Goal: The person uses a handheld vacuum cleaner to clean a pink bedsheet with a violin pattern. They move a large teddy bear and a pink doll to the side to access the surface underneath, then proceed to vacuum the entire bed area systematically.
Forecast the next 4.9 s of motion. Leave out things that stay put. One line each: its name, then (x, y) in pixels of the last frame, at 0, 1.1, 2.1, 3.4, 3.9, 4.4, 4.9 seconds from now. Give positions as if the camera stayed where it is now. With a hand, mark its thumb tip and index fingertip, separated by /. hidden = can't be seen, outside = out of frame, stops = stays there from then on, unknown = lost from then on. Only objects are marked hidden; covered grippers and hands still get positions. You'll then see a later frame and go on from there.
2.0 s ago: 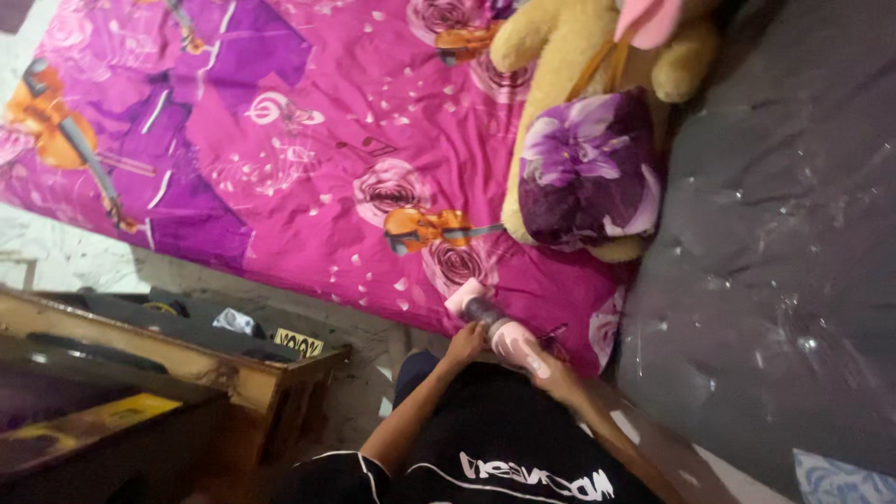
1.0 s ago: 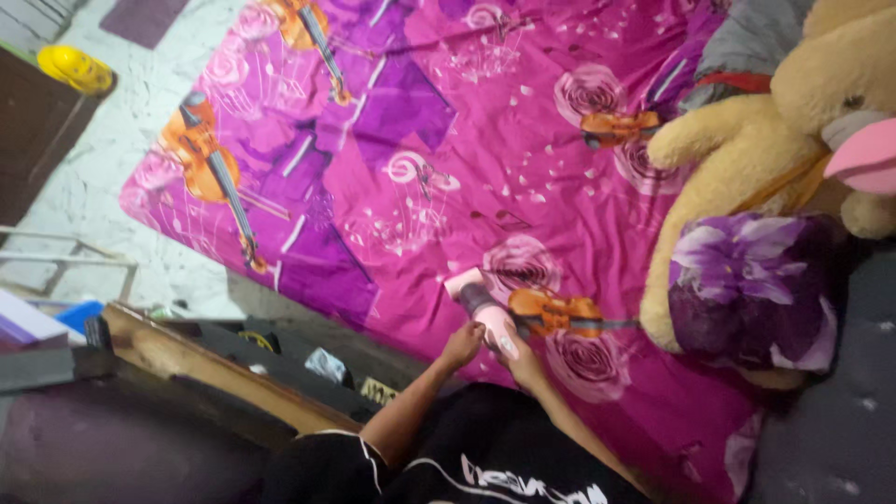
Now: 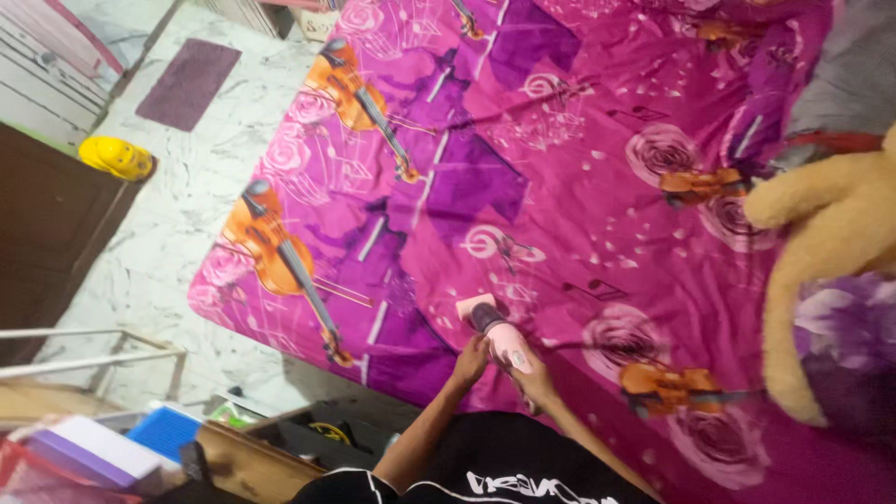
pink handheld vacuum cleaner: (503, 339) (434, 312) (277, 265) (161, 164) (173, 85) (212, 12) outside
left hand: (489, 329)/(487, 324) (354, 301)/(372, 304) (243, 244)/(262, 249) (120, 148)/(147, 156) (145, 87)/(169, 103) (195, 11)/(214, 30) outside
right hand: (509, 363)/(518, 331) (421, 327)/(449, 299) (273, 291)/(297, 265) (141, 180)/(176, 174) (154, 97)/(187, 93) (190, 27)/(212, 21) outside

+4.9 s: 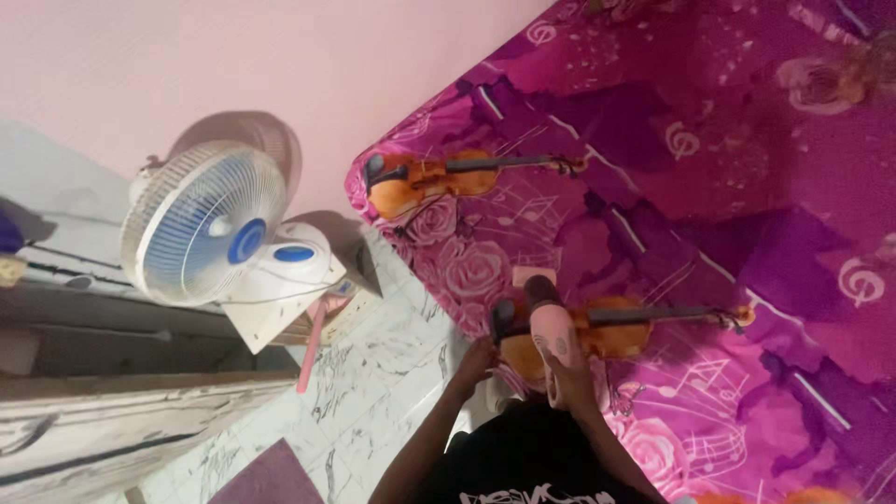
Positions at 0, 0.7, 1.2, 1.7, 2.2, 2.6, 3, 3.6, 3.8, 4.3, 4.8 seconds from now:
pink handheld vacuum cleaner: (549, 323) (533, 154) (499, 88) (502, 34) (497, 50) (518, 26) (498, 46) (521, 26) (519, 29) (515, 30) (489, 52)
left hand: (490, 333)/(497, 337) (471, 123)/(484, 138) (466, 62)/(470, 70) (471, 83)/(476, 79) (472, 77)/(480, 91) (469, 78)/(470, 86) (472, 88)/(471, 87) (468, 81)/(473, 92) (469, 77)/(475, 89) (469, 86)/(476, 97) (467, 79)/(478, 92)
right hand: (552, 374)/(540, 346) (524, 178)/(552, 176) (483, 103)/(511, 103) (483, 45)/(504, 40) (481, 71)/(489, 55) (504, 34)/(526, 37) (480, 63)/(503, 62) (504, 36)/(528, 39) (508, 37)/(531, 42) (501, 39)/(525, 40) (473, 63)/(495, 65)

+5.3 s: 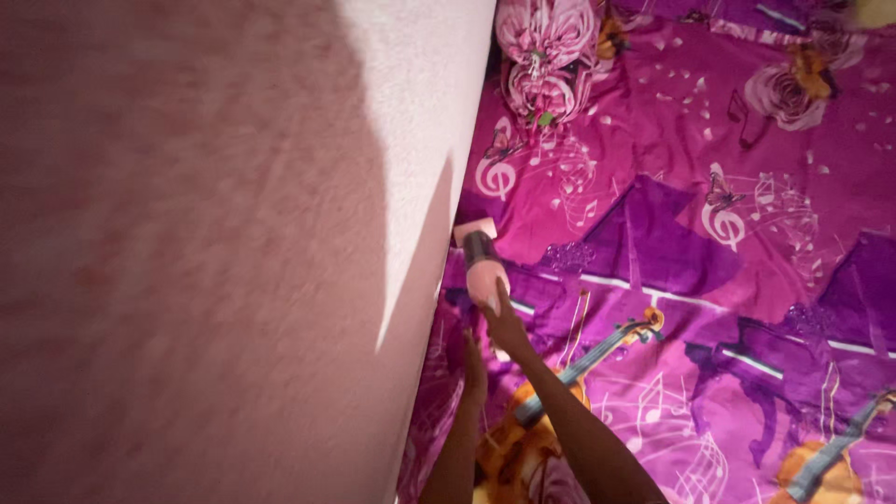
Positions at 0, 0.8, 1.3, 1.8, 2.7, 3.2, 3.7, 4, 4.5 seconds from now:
pink handheld vacuum cleaner: (484, 274) (478, 253) (479, 296) (480, 277) (527, 420) (638, 466) outside outside (804, 492)
left hand: (470, 322)/(479, 313) (447, 335)/(454, 317) (450, 334)/(460, 320) (451, 341)/(461, 327) (516, 450)/(535, 452) (630, 487)/(636, 484) outside outside outside
right hand: (480, 299)/(498, 278) (466, 270)/(490, 247) (473, 308)/(493, 288) (473, 306)/(494, 281) (539, 459)/(548, 417) (647, 503)/(657, 457) outside outside outside

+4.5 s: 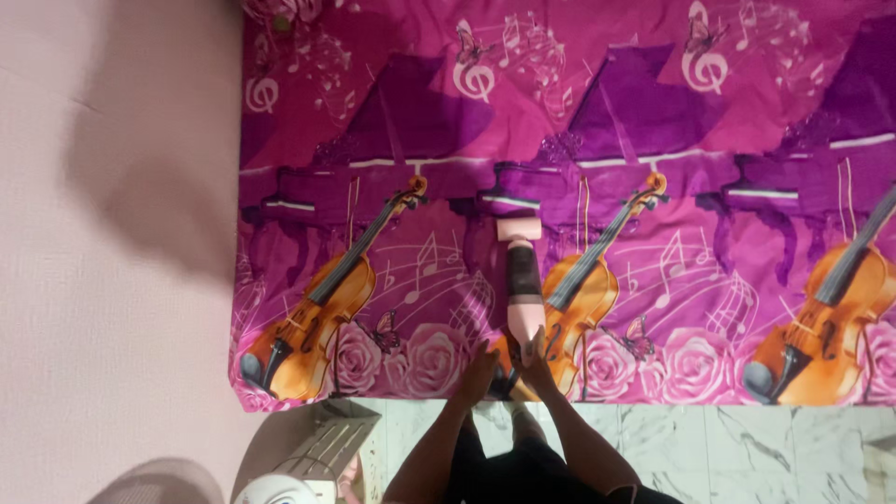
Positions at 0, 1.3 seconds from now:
pink handheld vacuum cleaner: (524, 297) (528, 315)
left hand: (499, 346)/(494, 332) (457, 258)/(447, 238)
right hand: (506, 347)/(534, 316) (580, 265)/(609, 236)

